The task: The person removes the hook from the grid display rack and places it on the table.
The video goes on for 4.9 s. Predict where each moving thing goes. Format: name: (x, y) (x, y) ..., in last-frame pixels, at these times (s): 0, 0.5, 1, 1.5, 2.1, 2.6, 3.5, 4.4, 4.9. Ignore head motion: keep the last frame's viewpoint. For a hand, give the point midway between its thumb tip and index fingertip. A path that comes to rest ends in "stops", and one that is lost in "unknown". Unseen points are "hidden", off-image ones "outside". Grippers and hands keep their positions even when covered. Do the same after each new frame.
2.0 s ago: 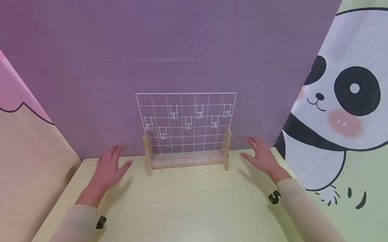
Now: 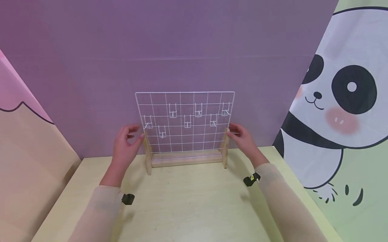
white wire hook: (149, 124) (149, 124) (149, 124) (148, 123) (147, 120) (144, 126) (147, 147) (156, 162) (158, 168)
left hand: (138, 131) (139, 128) (140, 127) (142, 127) (140, 123) (138, 129) (140, 151) (151, 165) (152, 168)

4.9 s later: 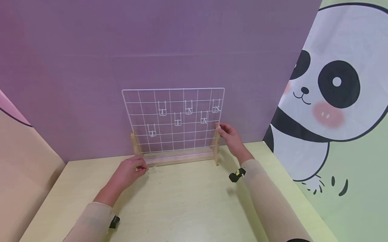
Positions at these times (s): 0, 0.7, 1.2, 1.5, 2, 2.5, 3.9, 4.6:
left hand: (143, 169) (143, 172) (145, 174) (146, 175) (146, 177) (146, 175) (149, 138) (150, 136)

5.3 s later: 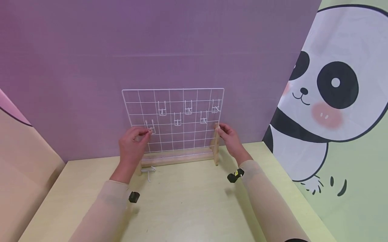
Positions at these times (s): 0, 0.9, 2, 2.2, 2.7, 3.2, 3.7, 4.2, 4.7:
white wire hook: (151, 129) (151, 136) (158, 151) (159, 155) (160, 163) (162, 167) (163, 168) stops
left hand: (146, 132) (146, 139) (151, 155) (153, 159) (155, 166) (156, 168) (157, 169) (159, 172) (158, 174)

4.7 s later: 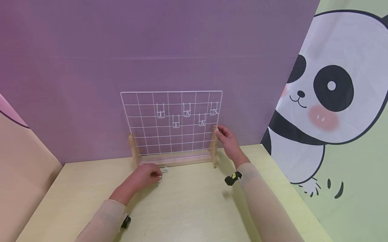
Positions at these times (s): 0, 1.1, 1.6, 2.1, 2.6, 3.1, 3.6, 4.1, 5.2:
white wire hook: (161, 113) (161, 113) (161, 113) (161, 113) (161, 113) (162, 110) (160, 114) (160, 125) (169, 147)
left hand: (156, 176) (154, 148) (154, 126) (156, 117) (158, 116) (156, 113) (154, 117) (154, 128) (162, 150)

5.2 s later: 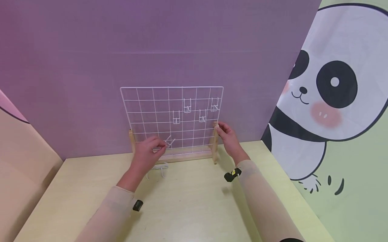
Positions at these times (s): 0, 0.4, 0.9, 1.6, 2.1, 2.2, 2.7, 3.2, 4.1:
white wire hook: (169, 143) (172, 149) (176, 156) (177, 161) (178, 163) stops
left hand: (162, 146) (165, 152) (170, 157) (171, 161) (171, 163) stops

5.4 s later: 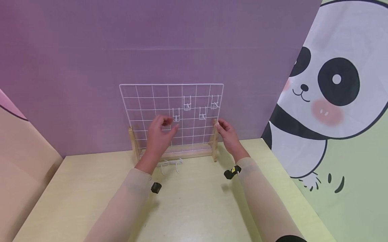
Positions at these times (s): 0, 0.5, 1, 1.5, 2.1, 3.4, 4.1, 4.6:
white wire hook: (176, 116) (176, 117) (176, 116) (175, 113) (177, 119) (186, 140) (190, 147) (191, 152)
left hand: (171, 123) (173, 121) (171, 119) (171, 116) (172, 123) (179, 143) (183, 151) (183, 155)

